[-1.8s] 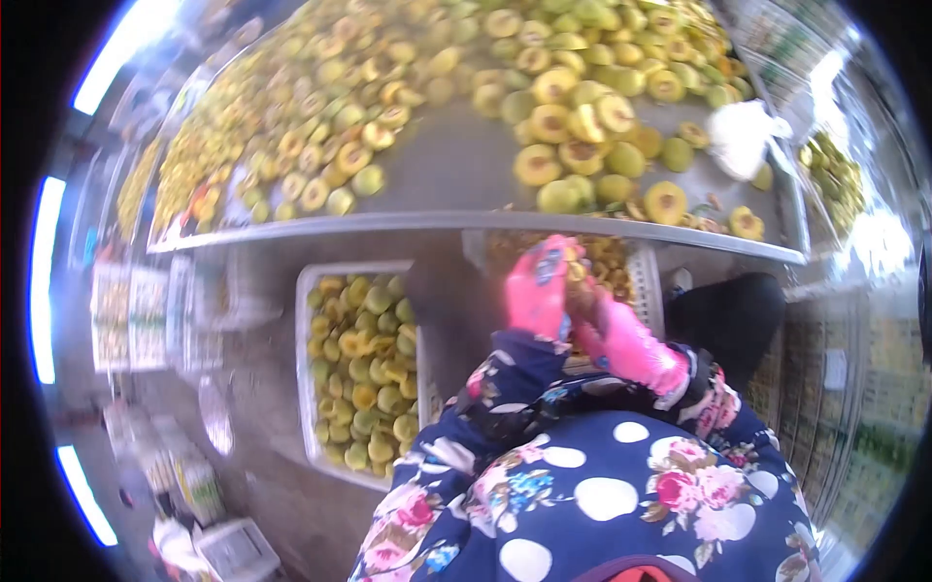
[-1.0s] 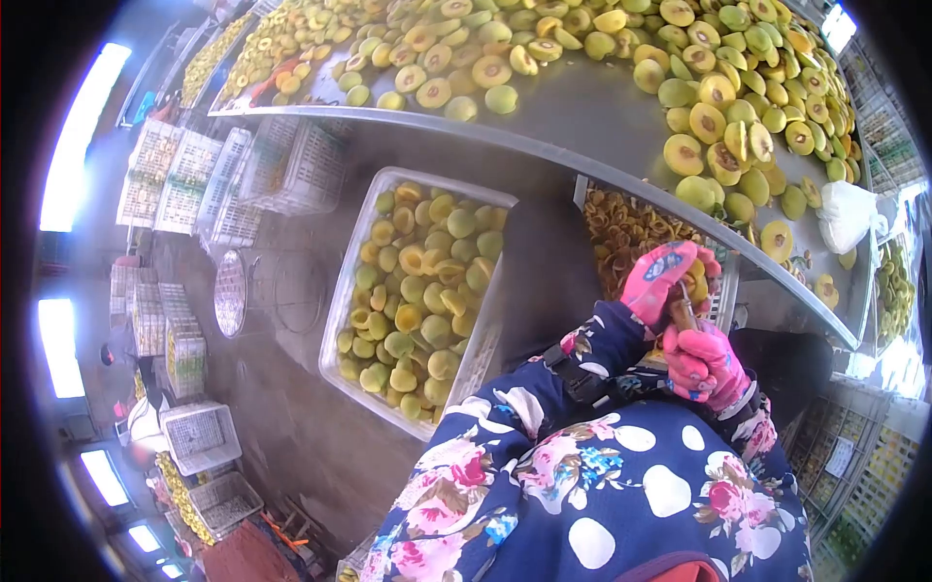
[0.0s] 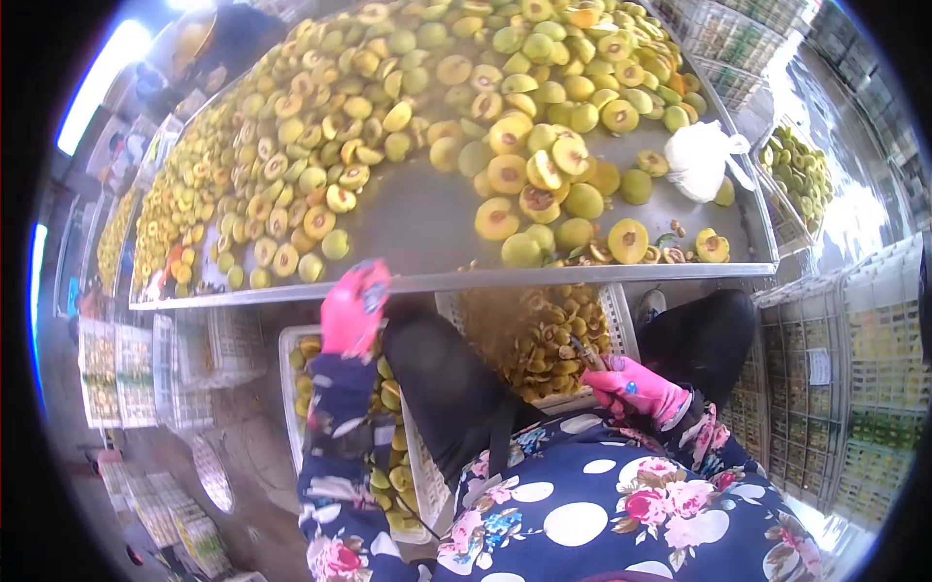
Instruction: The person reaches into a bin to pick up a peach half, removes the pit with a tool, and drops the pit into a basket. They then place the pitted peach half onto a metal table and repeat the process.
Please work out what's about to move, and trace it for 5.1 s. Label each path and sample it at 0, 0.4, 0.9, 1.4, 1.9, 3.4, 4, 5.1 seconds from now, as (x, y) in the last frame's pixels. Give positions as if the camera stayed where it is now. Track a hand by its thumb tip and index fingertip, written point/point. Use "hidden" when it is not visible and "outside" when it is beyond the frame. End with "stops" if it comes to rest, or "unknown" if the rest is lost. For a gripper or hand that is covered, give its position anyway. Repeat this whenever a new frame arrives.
metal pitting tool: (588, 355) (597, 342) (546, 334) (550, 343) (545, 351) (528, 367) (508, 360) (509, 361)
yellow peach half: (497, 220) (499, 211) (500, 313) (520, 328) (533, 326) (514, 332) (499, 334) (500, 340)
left hand: (376, 285)/(376, 264) (502, 211)/(480, 198) (467, 284)/(499, 266) (483, 303)/(507, 280) (503, 306)/(519, 287) (511, 315)/(512, 307) (496, 313)/(499, 307) (485, 321)/(500, 314)
right hand: (588, 380)/(599, 389) (601, 368)/(599, 370) (556, 367)/(559, 349) (549, 374)/(558, 356) (549, 373)/(553, 356) (534, 394)/(535, 388) (515, 391)/(525, 391) (517, 389)/(542, 402)

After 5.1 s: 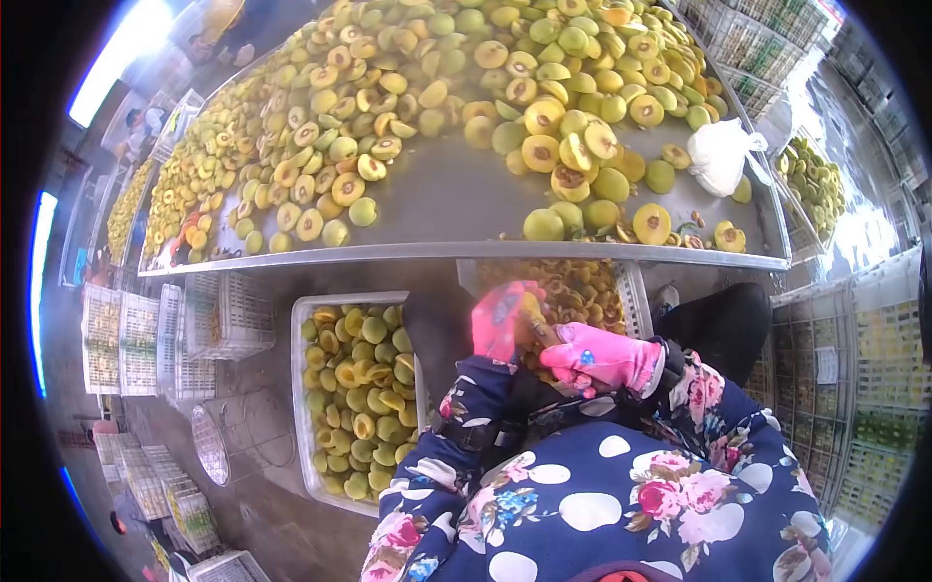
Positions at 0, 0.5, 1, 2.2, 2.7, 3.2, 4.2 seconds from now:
yellow peach half: (530, 310) (525, 312) (521, 308) (521, 310) (472, 313) (320, 451) hidden
left hand: (517, 289)/(530, 285) (511, 289)/(521, 284) (499, 285)/(509, 277) (505, 287)/(511, 284) (445, 297)/(469, 283) (299, 455)/(303, 445) (324, 299)/(321, 284)
right hand: (547, 358)/(571, 373) (543, 356)/(559, 367) (537, 352)/(545, 362) (533, 355)/(542, 359) (592, 360)/(599, 359) (609, 373)/(614, 370) (592, 382)/(602, 375)

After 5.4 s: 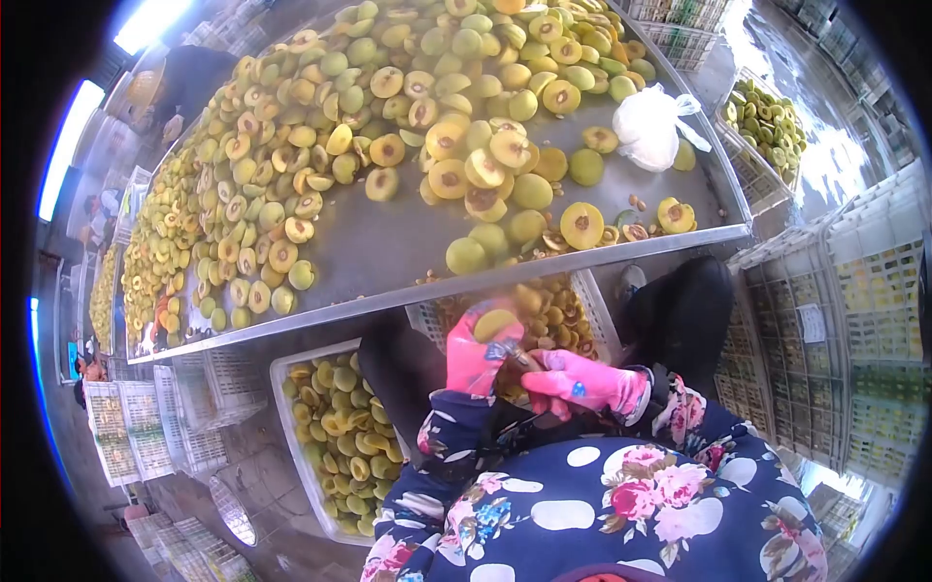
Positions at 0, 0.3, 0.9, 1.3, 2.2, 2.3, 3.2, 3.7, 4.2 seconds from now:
metal pitting tool: (521, 359) (535, 350) (518, 367) (526, 365) (494, 374) (515, 355) (568, 333) (530, 309) (503, 338)
green-yellow peach half: (495, 326) (485, 338) (491, 349) (507, 350) (497, 336) (463, 346) hidden hidden hidden
yellow peach half: (382, 183) (382, 183) (382, 183) (382, 183) (382, 183) (382, 183) (382, 183) (395, 246) (459, 325)
left hand: (517, 330)/(500, 301) (455, 328)/(481, 309) (458, 330)/(492, 318) (485, 325)/(494, 321) (457, 325)/(483, 314) (459, 338)/(462, 335) (353, 180)/(348, 194) (374, 225)/(398, 215) (423, 299)/(457, 282)
right hand: (528, 372)/(530, 378) (535, 371)/(529, 371) (526, 392)/(533, 373) (534, 392)/(537, 374) (508, 396)/(508, 405) (526, 378)/(523, 386) (568, 356)/(578, 366) (537, 340)/(542, 341) (506, 371)/(516, 351)

